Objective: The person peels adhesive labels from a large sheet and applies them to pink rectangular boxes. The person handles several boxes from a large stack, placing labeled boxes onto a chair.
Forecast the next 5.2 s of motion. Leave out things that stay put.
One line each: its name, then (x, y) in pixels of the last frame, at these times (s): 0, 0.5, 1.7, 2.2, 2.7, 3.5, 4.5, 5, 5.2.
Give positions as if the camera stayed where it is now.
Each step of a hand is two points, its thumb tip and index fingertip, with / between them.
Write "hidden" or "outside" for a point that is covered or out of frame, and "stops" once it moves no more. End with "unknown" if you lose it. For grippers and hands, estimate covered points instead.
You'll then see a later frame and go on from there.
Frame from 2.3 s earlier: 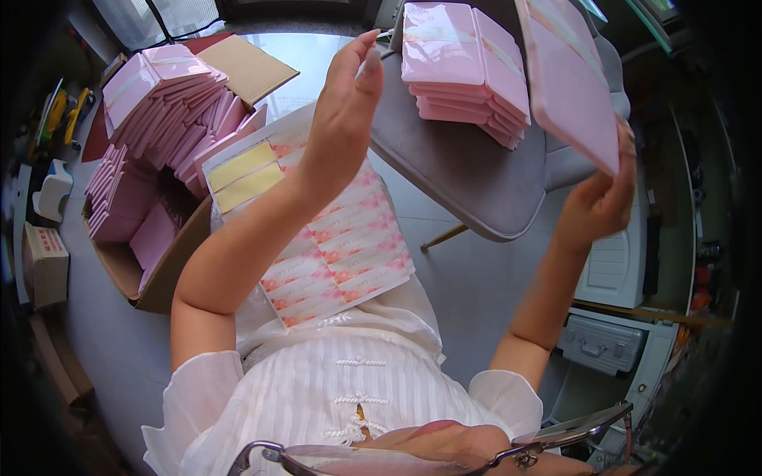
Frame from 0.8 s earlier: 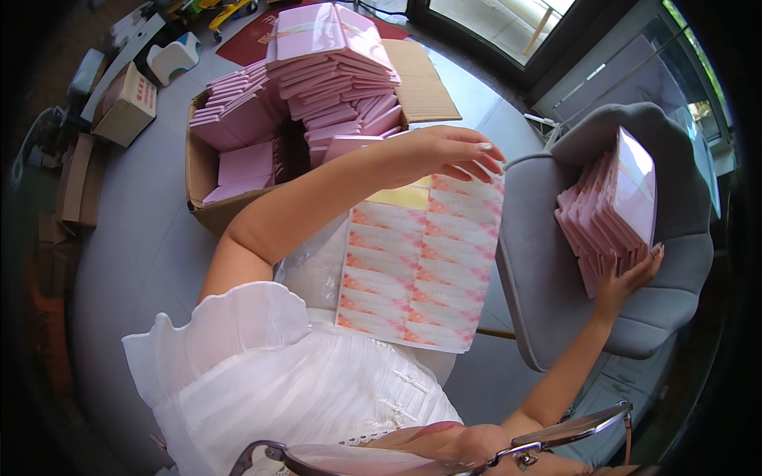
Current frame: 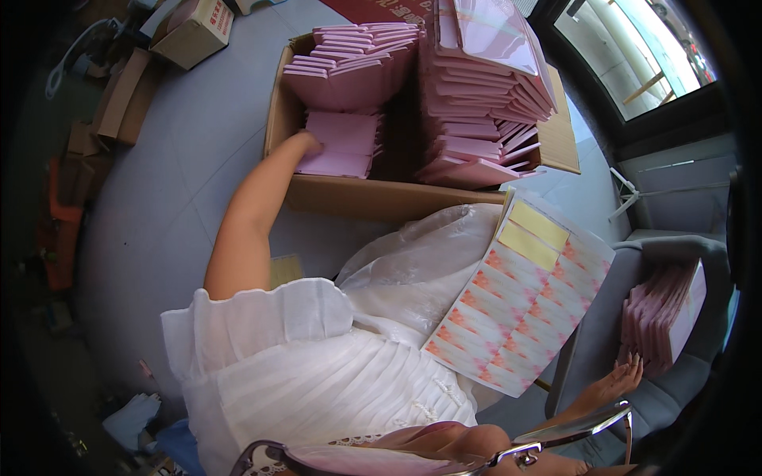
plain pink hinged plastic case: (341, 144) (358, 138) (363, 152) (635, 285) (597, 404) (583, 384) (560, 414) stops
bunch of pink plastic cases: (345, 77) (345, 77) (345, 77) (345, 77) (350, 77) (322, 102) (601, 410) (590, 365) (585, 357)
left hand: (327, 148)/(307, 136) (332, 150)/(317, 154) (327, 173)/(335, 155) (328, 116)/(322, 93) (309, 88)/(330, 58) (284, 100)/(302, 77) (607, 377)/(653, 410) (615, 371)/(630, 336) (625, 353)/(631, 328)
right hand: (625, 369)/(638, 358) (624, 351)/(635, 339) (452, 240)/(446, 185) (597, 344)/(618, 342) (576, 400)/(580, 392) (588, 409)/(593, 420) (570, 437)/(635, 461) (596, 404)/(608, 395) (592, 392)/(598, 397)

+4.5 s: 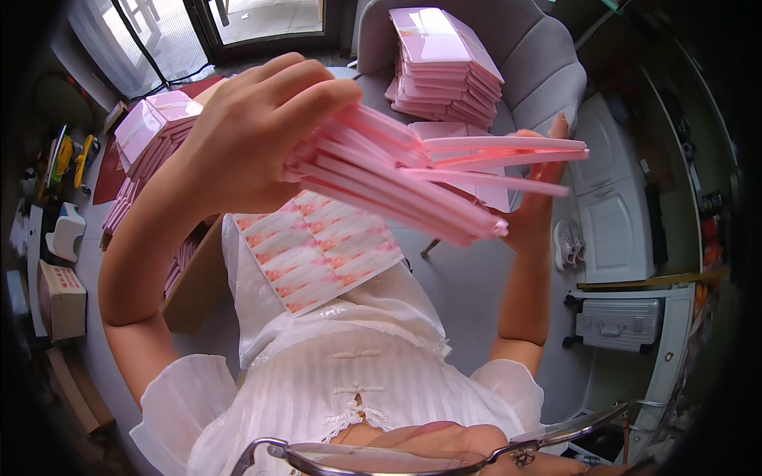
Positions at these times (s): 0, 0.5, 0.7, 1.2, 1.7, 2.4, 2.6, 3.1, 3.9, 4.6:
bunch of pink plastic cases: (417, 169) (459, 164) (453, 167) (449, 163) (458, 161) (433, 158) stops
pink hinged plastic case: hidden (459, 162) (453, 166) (449, 161) (456, 159) (437, 159) stops
large sheet of floral labels: (316, 238) (316, 238) (316, 238) (319, 219) (336, 225) (339, 212) (331, 205) (325, 203) (316, 223) (304, 201)
floral adhesive label: hidden hidden hidden (278, 186) (278, 186) (278, 186) (279, 176) (256, 179) (296, 171) (367, 163)
left hand: (311, 162)/(351, 96) (457, 138)/(437, 110) (446, 121)/(427, 107) (237, 204)/(200, 187) (275, 195)/(262, 178) (278, 212)/(267, 207) (278, 206)/(276, 201) (272, 228)/(267, 212) (257, 232)/(246, 217) (316, 207)/(349, 195)
right hand: (448, 217)/(552, 121) (502, 170)/(511, 153) (497, 171)/(515, 166) (494, 177)/(508, 173) (512, 173)/(525, 176) (313, 213)/(307, 173) (289, 201)/(287, 162) (273, 210)/(285, 157) (323, 172)/(355, 151) (346, 212)/(351, 183)

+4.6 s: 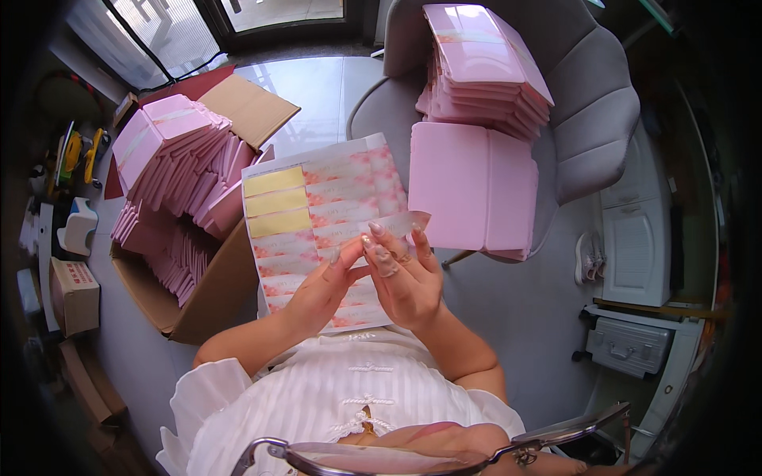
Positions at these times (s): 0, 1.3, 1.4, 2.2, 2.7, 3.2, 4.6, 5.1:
large sheet of floral labels: (324, 232) (324, 232) (324, 232) (324, 232) (324, 232) (324, 232) (324, 232) (334, 245)
floral adhesive label: (399, 226) (444, 185) (444, 185) (442, 184) (442, 183) (449, 187) stops
floral adhesive label: (282, 244) (282, 244) (282, 244) (282, 244) (282, 244) (282, 244) (282, 244) (283, 260)
left hand: (336, 258)/(374, 239) (421, 268)/(429, 221) (422, 268)/(429, 220) (427, 243)/(418, 189) (427, 245)/(421, 192) (428, 245)/(421, 191) (298, 229)/(287, 206) (284, 288)/(281, 275)
right hand: (370, 261)/(378, 241) (452, 184)/(483, 130) (451, 184)/(483, 130) (445, 188)/(478, 132) (439, 194)/(467, 127) (463, 155)/(492, 82) (511, 223)/(543, 196) (285, 280)/(275, 242)

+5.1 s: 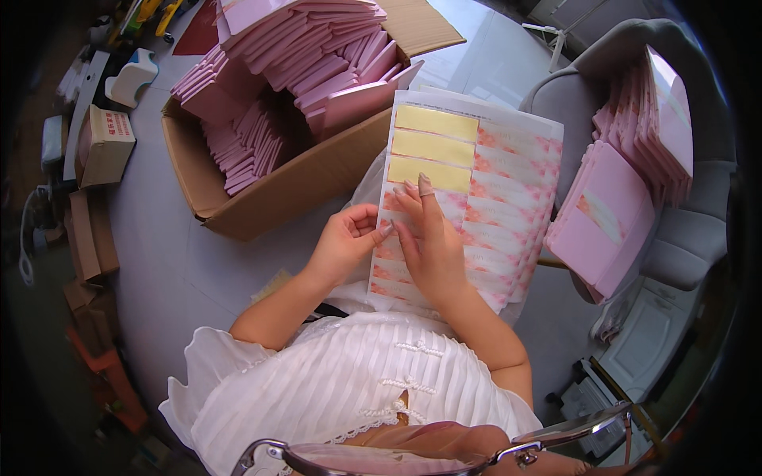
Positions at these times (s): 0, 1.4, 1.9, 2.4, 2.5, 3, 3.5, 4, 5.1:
floral adhesive label: (423, 202) (457, 216) (511, 203) (548, 241) (559, 245) (604, 295) (631, 255) (627, 251) (633, 255)
left hand: (389, 226)/(389, 209) (415, 239)/(418, 228) (386, 215)/(384, 207) (478, 259)/(503, 215) (492, 255)/(520, 224) (570, 302)/(592, 254) (584, 278)/(610, 243) unknown
right hand: (402, 221)/(422, 177) (432, 231)/(508, 195) (556, 219)/(591, 201) (520, 259)/(603, 268) (505, 263)/(588, 268) (607, 288)/(642, 274) (629, 252)/(660, 251) (625, 248)/(654, 246) (617, 239)/(665, 267)

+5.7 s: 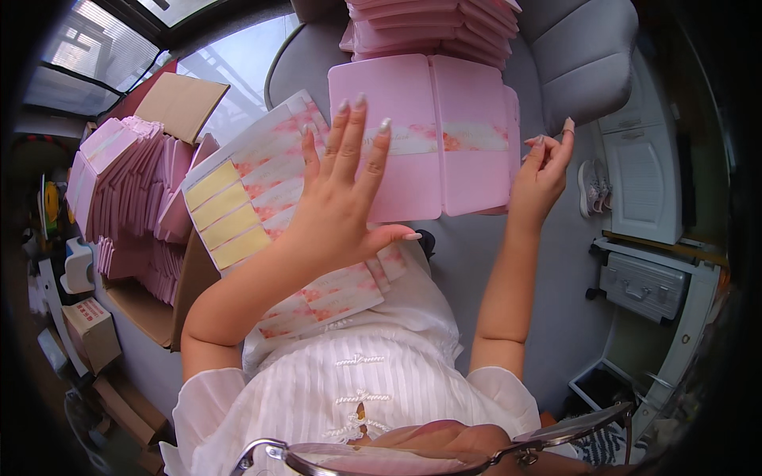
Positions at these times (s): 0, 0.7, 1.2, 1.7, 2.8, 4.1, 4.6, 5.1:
pink hinged plastic case: (421, 136) (406, 63) outside stops
large sheet of floral labels: (274, 214) (274, 214) (274, 214) (293, 227) (290, 217) (267, 218) stops
floral adhesive label: (399, 139) (336, 71) outside hidden hidden hidden hidden hidden
floral adhesive label: (476, 137) (521, 64) outside hidden hidden hidden hidden hidden
floral adhesive label: (247, 273) (247, 273) (247, 273) (253, 274) (254, 271) (363, 219) (377, 144) (374, 146)
left hand: (412, 223)/(391, 127) (279, 165)/(259, 53) (202, 82)/(215, 43) (253, 295)/(250, 283) (249, 301)/(246, 293) (275, 256)/(296, 196) (332, 153)/(340, 126) (327, 175)/(354, 131)
right hand: (526, 135)/(565, 121) (549, 96)/(619, 89) outside (251, 285)/(225, 251) (255, 271)/(275, 212) (371, 211)/(430, 132) (384, 146)/(445, 75) (384, 147)/(437, 76)

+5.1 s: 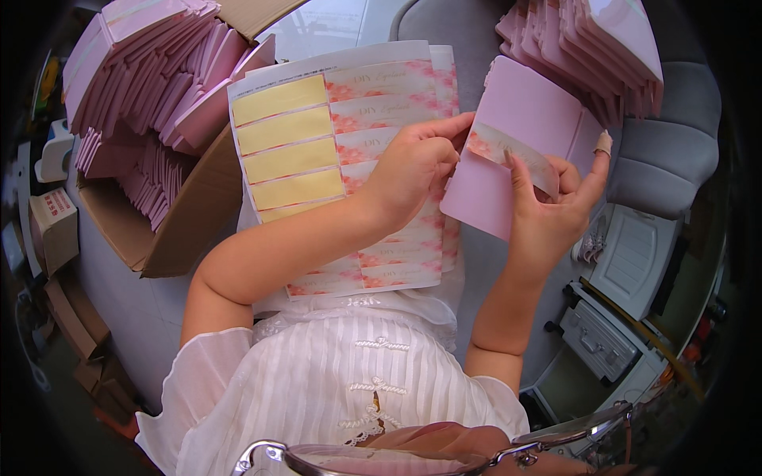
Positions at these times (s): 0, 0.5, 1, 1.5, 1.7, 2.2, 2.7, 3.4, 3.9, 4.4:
large sheet of floral labels: (342, 167) (342, 167) (342, 167) (342, 167) (342, 167) (342, 167) (342, 167) (341, 184) (349, 180) (359, 184)
floral adhesive label: (512, 156) (511, 156) (510, 159) (510, 164) (507, 163) (517, 168) stops
left hand: (454, 159)/(486, 122) (465, 149)/(484, 120) (475, 187)/(481, 121) (459, 223)/(472, 152) (452, 219)/(472, 156) (449, 222)/(474, 156) (454, 223)/(475, 155) (332, 231)/(298, 180) (274, 226)/(242, 188) (294, 254)/(280, 243)
right hand: (516, 160)/(599, 136) (513, 159)/(594, 134) (511, 161)/(592, 137) (512, 148)/(579, 120) (514, 152)/(579, 117) (535, 165)/(613, 143) (557, 173)/(614, 173) (523, 165)/(625, 179) (560, 175)/(618, 170) (310, 251)/(300, 219)

